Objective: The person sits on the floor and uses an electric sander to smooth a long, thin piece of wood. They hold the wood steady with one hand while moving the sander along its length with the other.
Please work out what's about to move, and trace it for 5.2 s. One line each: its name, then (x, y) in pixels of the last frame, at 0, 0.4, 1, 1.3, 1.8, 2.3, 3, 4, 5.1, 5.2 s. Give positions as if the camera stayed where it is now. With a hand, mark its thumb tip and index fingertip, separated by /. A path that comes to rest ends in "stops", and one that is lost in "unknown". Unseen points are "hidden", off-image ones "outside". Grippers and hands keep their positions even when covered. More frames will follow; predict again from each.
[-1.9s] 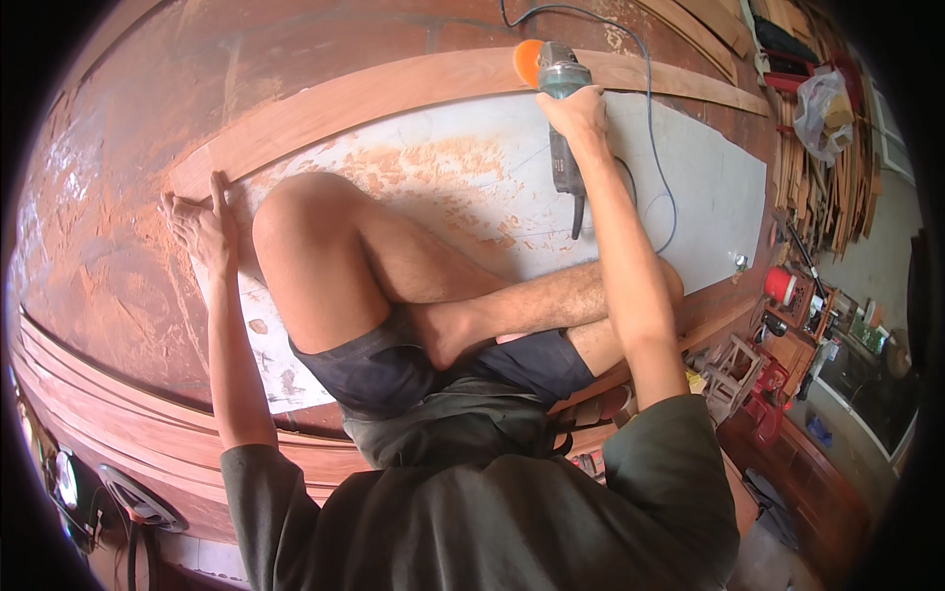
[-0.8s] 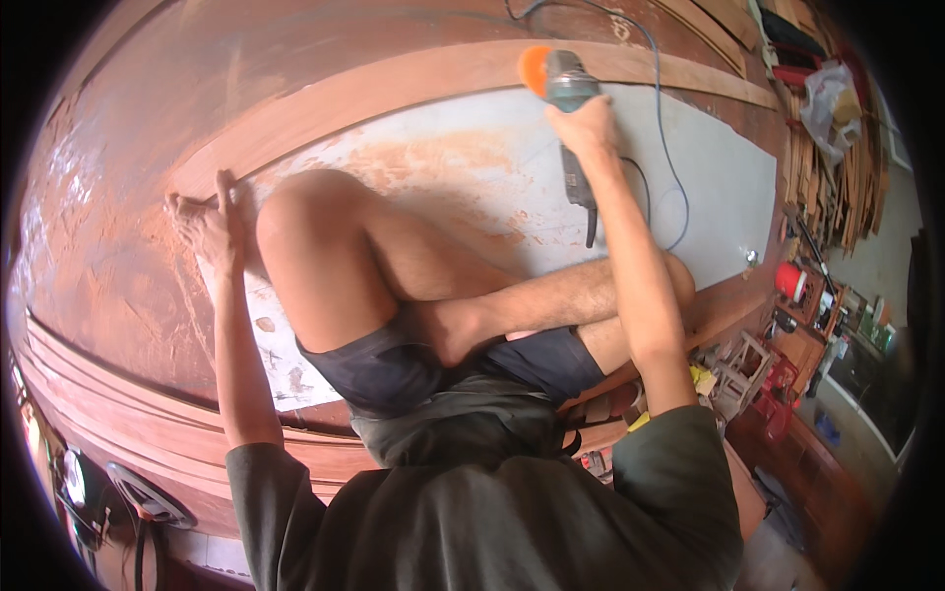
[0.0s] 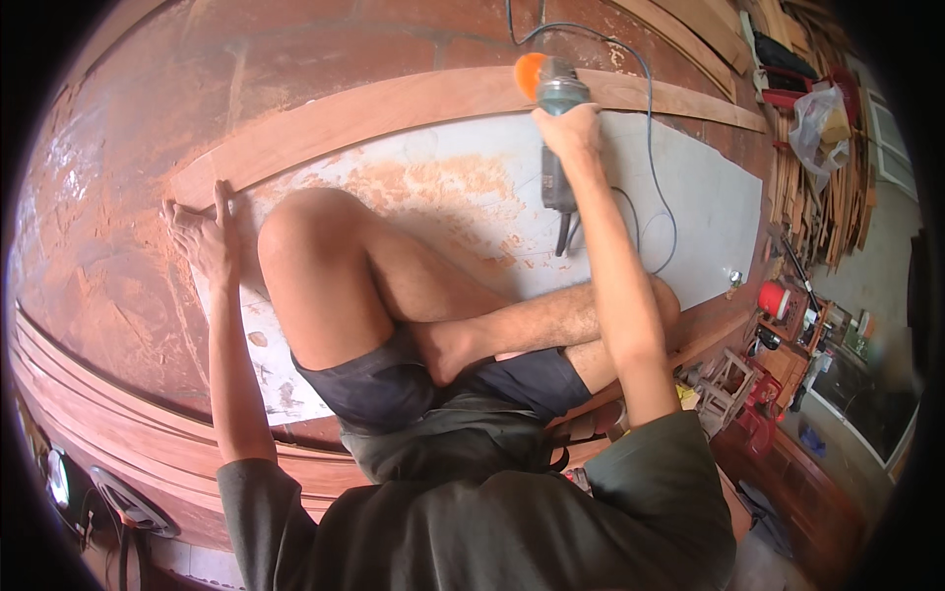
electric sander with orange disc: (561, 95) (591, 104) (608, 102) (552, 95) (624, 97) (489, 98) (523, 91) (438, 82) (495, 95) (500, 92)
long thin wooden plank: (461, 92) (482, 88) (465, 91) (464, 91) (462, 91) (422, 97) (433, 95) (385, 106) (421, 100) (423, 100)
right hand: (536, 112)/(589, 113) (569, 120)/(616, 118) (586, 115)/(634, 118) (529, 117)/(584, 111) (601, 108)/(629, 116) (470, 126)/(520, 108) (500, 117)/(554, 103) (430, 113)/(481, 81) (468, 122)/(524, 100) (473, 118)/(530, 100)

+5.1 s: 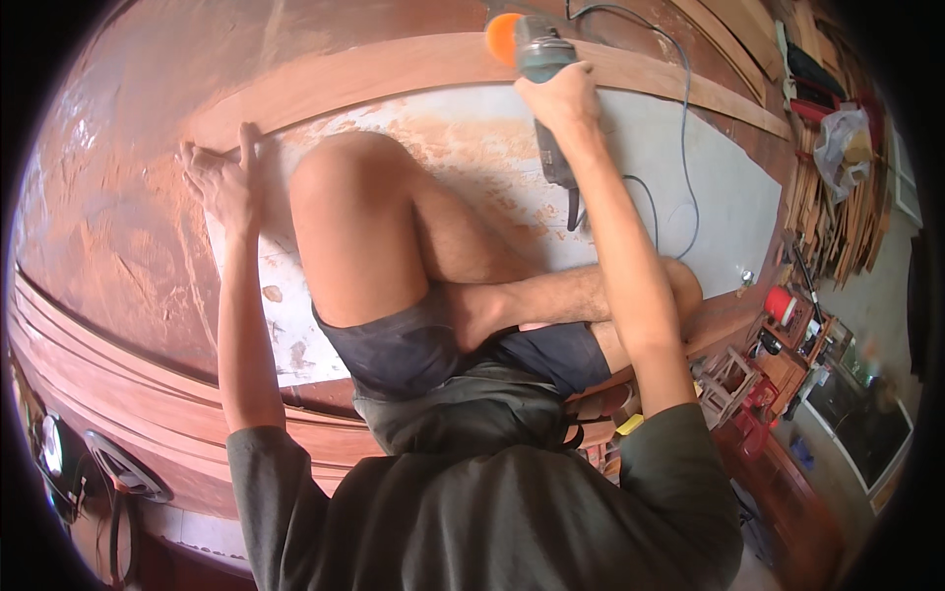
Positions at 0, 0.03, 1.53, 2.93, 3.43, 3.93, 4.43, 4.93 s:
electric sander with orange disc: (545, 61) (550, 58) (526, 83) (544, 54) (467, 53) (580, 61) (498, 64) (589, 75)
long thin wooden plank: (467, 58) (468, 58) (455, 56) (470, 54) (527, 54) (486, 54) (427, 60) (522, 58)
left hand: (249, 129)/(190, 147) (250, 127)/(191, 146) (249, 124)/(187, 142) (250, 127)/(188, 144) (249, 125)/(191, 143) (249, 123)/(192, 141) (243, 128)/(191, 139) (324, 120)/(280, 102)
right hand: (516, 83)/(572, 69) (521, 80)/(578, 71) (507, 108)/(561, 94) (521, 78)/(563, 64) (452, 81)/(496, 58) (548, 80)/(590, 79) (480, 94)/(528, 70) (564, 90)/(600, 88)

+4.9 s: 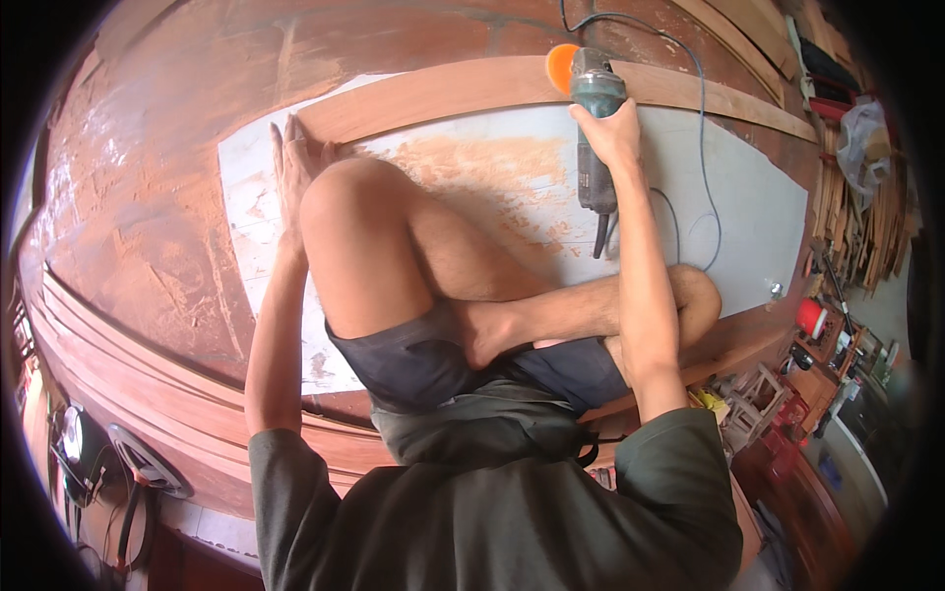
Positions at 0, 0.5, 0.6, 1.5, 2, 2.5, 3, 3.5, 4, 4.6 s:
electric sander with orange disc: (598, 93) (526, 100) (561, 102) (572, 81) (481, 88) (461, 89) (531, 98) (555, 113) (502, 120) (542, 101)
long thin wooden plank: (529, 80) (570, 77) (498, 82) (516, 80) (540, 78) (536, 78) (576, 77) (595, 75) (571, 74) (591, 78)
left hand: (340, 148)/(299, 131) (338, 142)/(318, 131) (338, 143)/(316, 133) (342, 140)/(324, 128) (342, 142)/(320, 132) (344, 139)/(318, 118) (351, 146)/(320, 127) (336, 151)/(312, 125) (349, 150)/(309, 117) (348, 149)/(310, 115)
right hand: (573, 110)/(610, 106) (510, 124)/(558, 105) (537, 123)/(578, 110) (541, 99)/(578, 93) (468, 116)/(512, 94) (449, 117)/(498, 89) (507, 124)/(557, 108) (523, 136)/(571, 118) (487, 149)/(531, 122) (518, 126)/(575, 108)

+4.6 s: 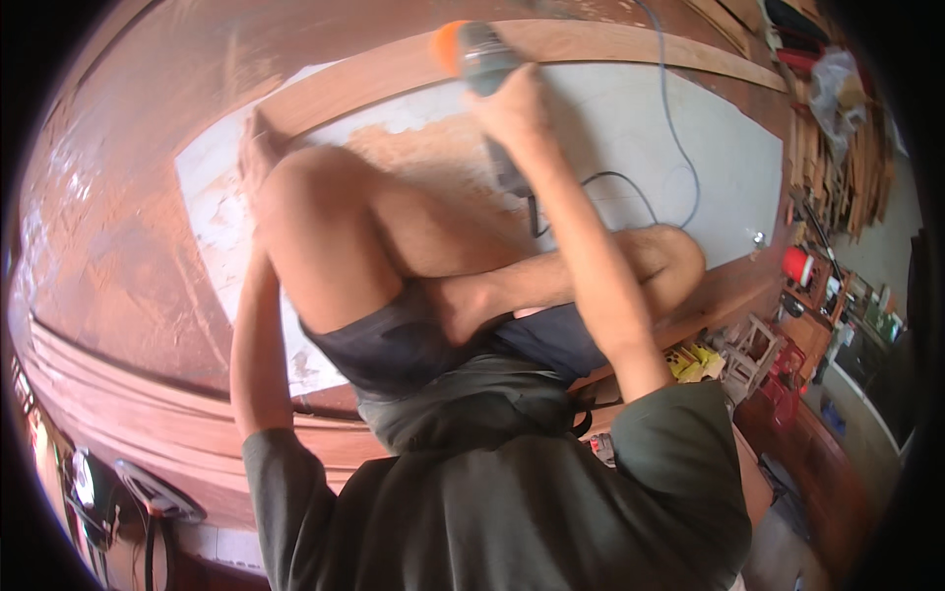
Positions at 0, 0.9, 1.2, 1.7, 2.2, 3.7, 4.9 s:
electric sander with orange disc: (490, 68) (448, 65) (568, 54) (473, 47) (461, 41) (343, 74) (366, 75)
long thin wooden plank: (540, 40) (533, 39) (503, 38) (521, 30) (495, 29) stops
left hand: (298, 144)/(256, 116) (295, 140)/(263, 130) (287, 134)/(272, 127) (309, 115)/(299, 96) (205, 192)/(192, 187) (231, 204)/(205, 187) (227, 205)/(200, 185)
right hand: (469, 96)/(526, 71) (441, 96)/(489, 58) (543, 74)/(580, 64) (455, 72)/(510, 48) (442, 70)/(486, 51) (337, 109)/(379, 58) (362, 107)/(407, 61)

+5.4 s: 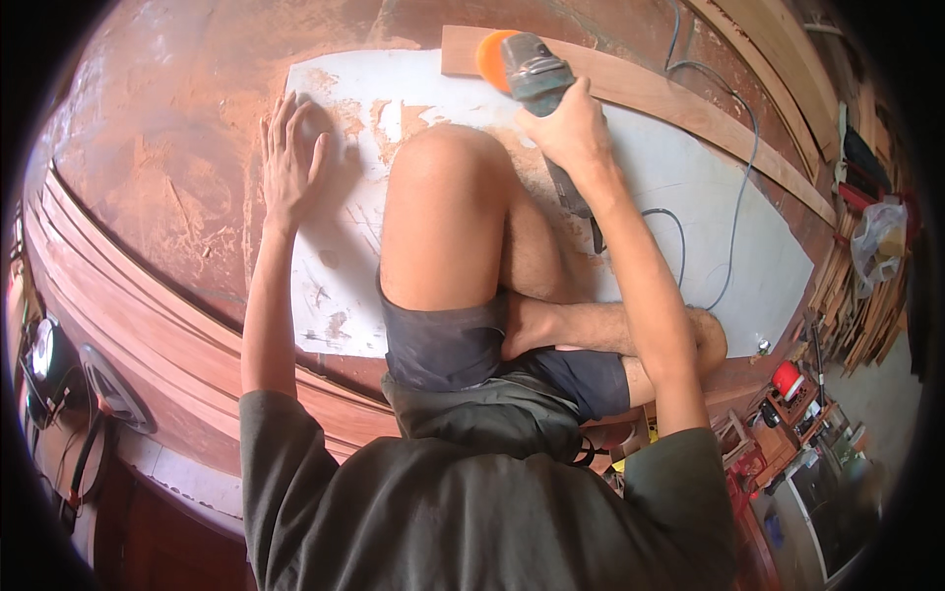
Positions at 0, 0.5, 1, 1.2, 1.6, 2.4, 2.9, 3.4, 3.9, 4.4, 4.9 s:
electric sander with orange disc: (540, 84) (545, 87) (554, 92) (580, 106) (567, 86) (506, 64) (503, 54) (500, 65) (534, 58) (585, 90) (587, 109)
left hand: (325, 134)/(309, 99) (430, 114)/(427, 66) (451, 121)/(442, 68) (452, 118)/(444, 67) (426, 117)/(437, 74) (426, 113)/(435, 77) (363, 134)/(351, 122) (366, 134)/(355, 127) (378, 125)/(358, 105) (438, 89)/(437, 47) (437, 88)/(437, 46)
right hand: (524, 110)/(574, 94) (529, 113)/(579, 98) (538, 114)/(591, 103) (557, 125)/(605, 116) (548, 109)/(595, 98) (497, 95)/(543, 70) (484, 87)/(537, 60) (484, 97)/(533, 69) (515, 90)/(566, 71) (563, 113)/(610, 104) (565, 130)/(610, 126)

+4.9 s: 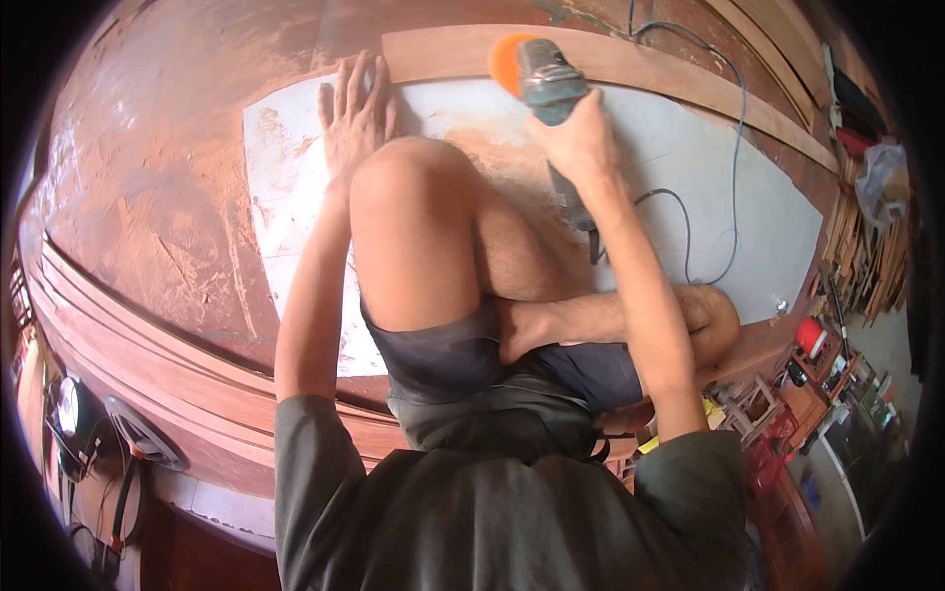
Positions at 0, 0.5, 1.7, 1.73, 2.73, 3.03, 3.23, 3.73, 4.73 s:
electric sander with orange disc: (552, 92) (533, 71) (619, 72) (611, 71) (609, 73) (689, 94) (692, 93) (700, 89) (649, 101)
left hand: (393, 99)/(384, 58) (378, 102)/(367, 61) (385, 105)/(376, 64) (385, 106)/(375, 65) (387, 105)/(374, 65) (391, 105)/(378, 64) (391, 104)/(377, 63) (392, 106)/(388, 63) (387, 105)/(365, 63)
right hand: (531, 118)/(580, 105) (518, 102)/(576, 70) (596, 92)/(635, 94) (585, 92)/(626, 91) (595, 101)/(644, 86) (663, 105)/(699, 108) (668, 99)/(706, 110) (677, 98)/(705, 104) (633, 119)/(674, 115)

